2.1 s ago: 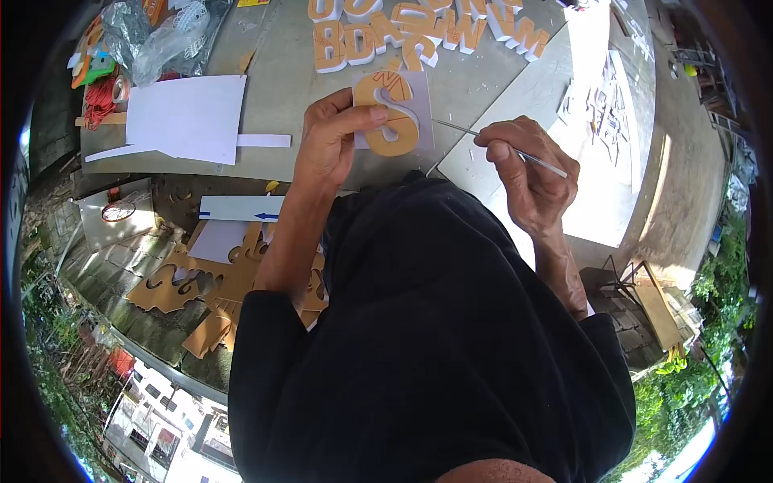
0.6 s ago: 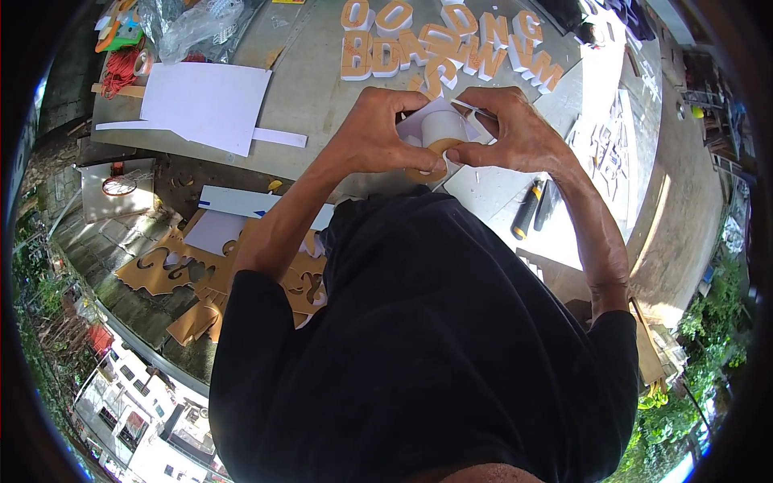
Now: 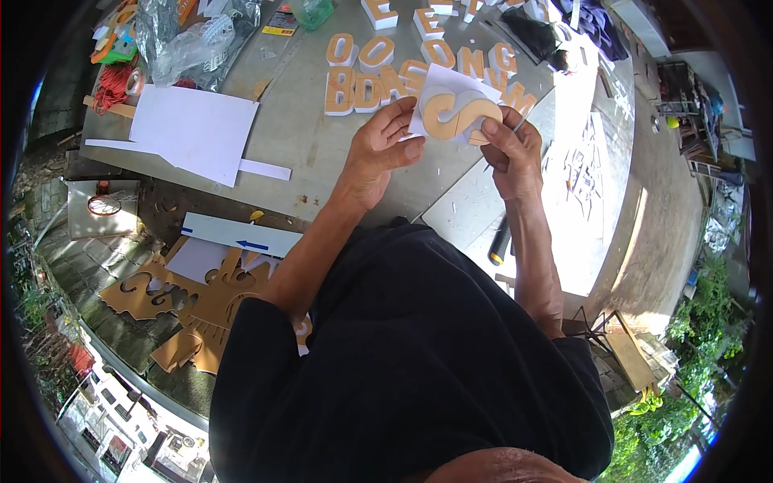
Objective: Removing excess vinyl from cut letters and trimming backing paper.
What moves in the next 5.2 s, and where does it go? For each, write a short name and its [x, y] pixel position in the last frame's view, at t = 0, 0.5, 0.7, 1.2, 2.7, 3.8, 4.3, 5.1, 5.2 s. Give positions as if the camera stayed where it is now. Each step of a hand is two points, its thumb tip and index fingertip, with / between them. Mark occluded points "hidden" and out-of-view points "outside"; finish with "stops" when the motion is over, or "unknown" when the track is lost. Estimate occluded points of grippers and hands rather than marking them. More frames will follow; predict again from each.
small tan and white letter S: [460, 118] [456, 105] [454, 105] [451, 107] [422, 185] [421, 186] [415, 182] [406, 178] [402, 176]
small white square sheet: [454, 100] [455, 87] [451, 86] [445, 87] [417, 159] [414, 160] [409, 162] [405, 160] [402, 160]
thin metal scribing tool: [512, 130] [508, 133] [502, 142] [483, 151] [507, 130] [492, 140] [485, 143] [484, 162] [482, 165]
left hand: [417, 143]/[414, 100] [449, 119]/[433, 82] [448, 115]/[434, 81] [443, 111]/[433, 80] [422, 195]/[418, 153] [417, 195]/[412, 154] [410, 189]/[405, 154] [399, 182]/[400, 151] [396, 180]/[398, 149]
right hand: [484, 126]/[480, 118] [482, 122]/[480, 113] [481, 123]/[476, 115] [473, 129]/[468, 122] [491, 129]/[479, 130] [469, 141]/[456, 141] [467, 142]/[453, 144] [463, 155]/[453, 153] [462, 158]/[453, 156]

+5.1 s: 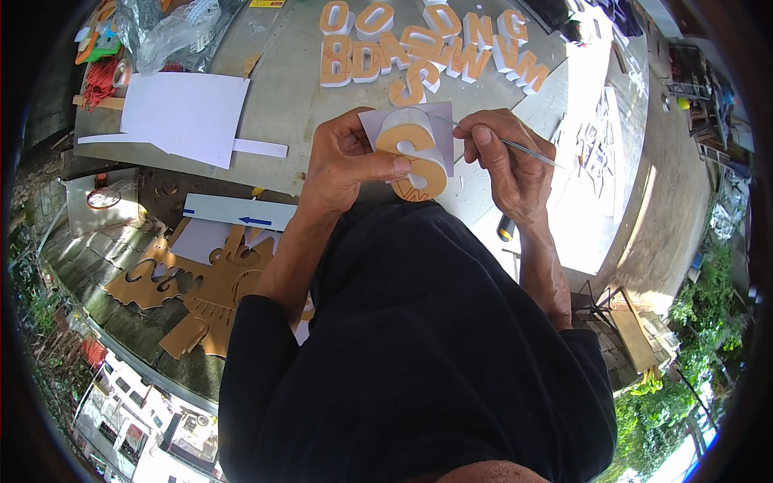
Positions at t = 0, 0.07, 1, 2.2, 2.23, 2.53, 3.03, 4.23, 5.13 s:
thin metal scribing tool: [498, 140] [496, 144] [486, 167] [493, 159] [494, 156] [522, 146] [493, 150] [522, 162] [426, 178]
left hand: [402, 162]/[402, 126] [398, 160]/[399, 123] [397, 151]/[400, 125] [391, 150]/[397, 126] [391, 149]/[397, 125] [392, 150]/[396, 122] [399, 164]/[404, 132] [396, 152]/[395, 121] [400, 154]/[395, 127]
right hand: [473, 133]/[462, 129] [473, 135]/[462, 133] [446, 159]/[442, 145] [461, 149]/[457, 141] [464, 149]/[459, 141] [504, 142]/[491, 135] [473, 154]/[457, 152] [524, 168]/[512, 152] [418, 177]/[409, 157]

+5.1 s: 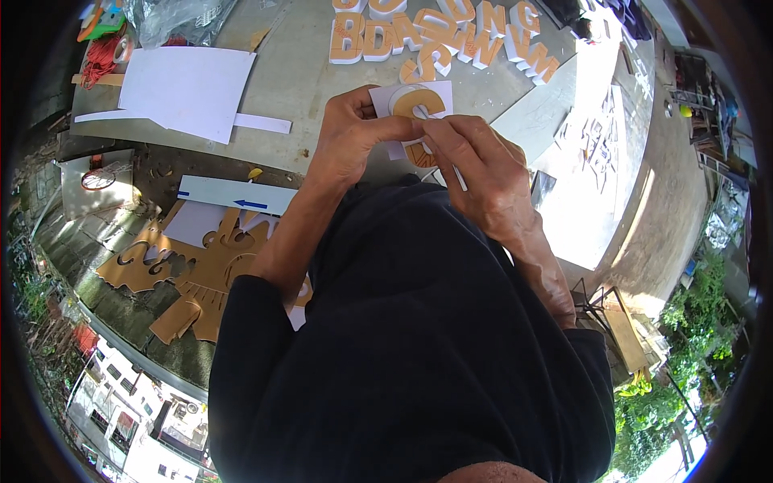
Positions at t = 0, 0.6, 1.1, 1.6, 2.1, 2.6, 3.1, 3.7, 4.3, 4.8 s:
small tan and white letter S: [418, 123] [417, 126] [420, 131] [419, 127] [415, 119] [411, 109] [404, 114] [395, 122] stops
small white square sheet: [413, 118] [411, 120] [411, 121] [410, 119] [405, 108] [402, 96] [398, 99] [392, 112] stops
thin metal scribing tool: [444, 151] [452, 141] [455, 139] [458, 137] [457, 138] [442, 135] [448, 128] [438, 149] [409, 150] [403, 144]
left hand: [415, 127]/[409, 101] [411, 128]/[407, 102] [411, 133]/[408, 106] [414, 130]/[408, 104] [416, 124]/[404, 94] [414, 119]/[396, 88] [410, 122]/[394, 92] [393, 125]/[389, 101] [385, 130]/[387, 110] [390, 132]/[387, 109]
right hand: [434, 150]/[428, 128] [440, 143]/[429, 127] [443, 145]/[434, 129] [446, 137]/[440, 125] [438, 141]/[441, 123] [423, 130]/[435, 115] [419, 129]/[427, 115] [417, 144]/[427, 129] [393, 144]/[402, 129] [397, 142]/[404, 130]

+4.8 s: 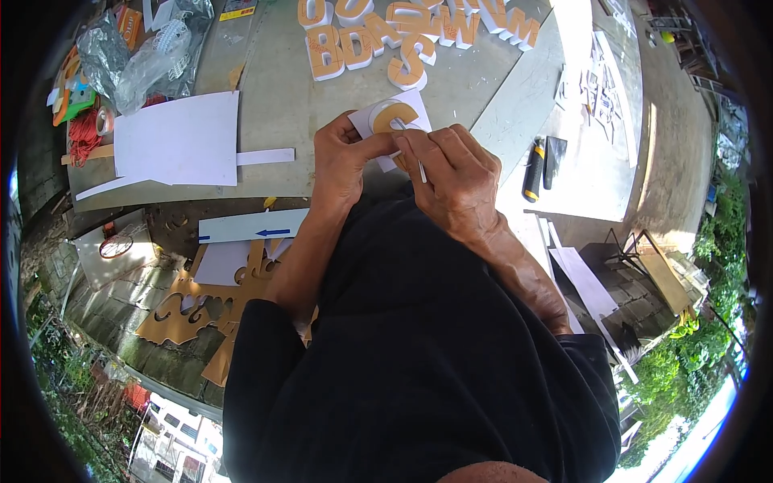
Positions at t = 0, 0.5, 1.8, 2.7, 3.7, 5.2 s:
small tan and white letter S: [396, 127] [395, 121] [397, 127] [393, 137] [394, 142] [368, 121]
small white square sheet: [393, 124] [391, 120] [394, 127] [389, 133] [392, 135] [367, 125]
thin metal scribing tool: [412, 151] [413, 152] [412, 164] [410, 168] [437, 172] [504, 133]
left hand: [395, 140]/[385, 116] [394, 137]/[386, 116] [395, 145]/[388, 121] [394, 148]/[387, 125] [390, 146]/[388, 124] [355, 114]/[355, 113]
right hand: [406, 150]/[410, 137] [405, 148]/[406, 134] [407, 162]/[398, 139] [411, 167]/[403, 145] [417, 166]/[421, 151] [514, 124]/[494, 125]

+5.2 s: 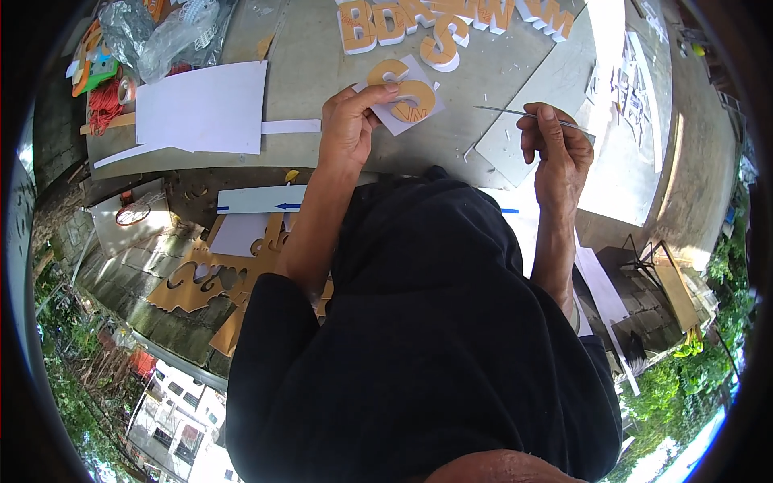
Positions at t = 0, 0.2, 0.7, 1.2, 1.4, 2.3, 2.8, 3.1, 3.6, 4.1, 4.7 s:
small tan and white letter S: [401, 92] [402, 90] [437, 96] [519, 95] [547, 90] [548, 74] [534, 60] stops
small white square sheet: [400, 95] [397, 96] [429, 91] [490, 108] [491, 109] [494, 118] stops
thin metal scribing tool: [536, 117] [531, 117] [504, 120] [525, 121] [546, 110] [548, 95] [557, 93] [506, 101] outside outside hidden
small white tapered scrap: hidden hidden hidden hidden hidden hidden hidden [488, 97] [435, 89] stops
left hand: [387, 86]/[386, 85] [394, 85]/[390, 84] [424, 99]/[418, 79] [482, 101]/[480, 97] [480, 103]/[477, 100] [480, 111]/[477, 112] [472, 110]/[472, 89] [489, 106]/[482, 99] [418, 100]/[417, 86] [421, 110]/[420, 96] [422, 102]/[417, 85]
right hand: [547, 108]/[527, 108] [544, 109]/[525, 111] [476, 122]/[487, 104] [498, 118]/[515, 103] [526, 108]/[540, 102] [529, 94]/[548, 79] [543, 90]/[547, 87] [509, 100]/[499, 104] outside outside [588, 134]/[588, 132]

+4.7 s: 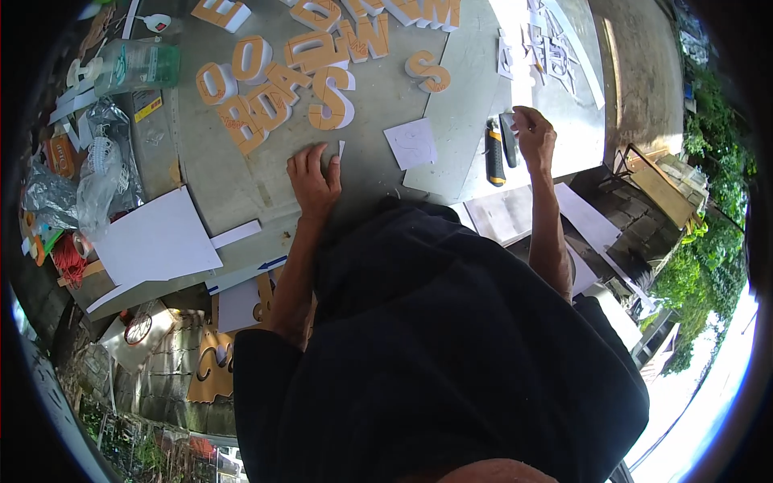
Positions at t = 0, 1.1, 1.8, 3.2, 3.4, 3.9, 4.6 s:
small white square sheet: [411, 144] [420, 144] [419, 143] [437, 130] stops
black and yellow utility knife: [494, 151] [483, 162] [466, 173] [457, 164] stops
left hand: [336, 158]/[325, 144] [426, 158]/[399, 116] [409, 164]/[404, 120] [431, 150]/[439, 124] stops
right hand: [513, 112]/[513, 107] [476, 148]/[473, 148] [462, 158]/[458, 162] [448, 168]/[454, 164] stops

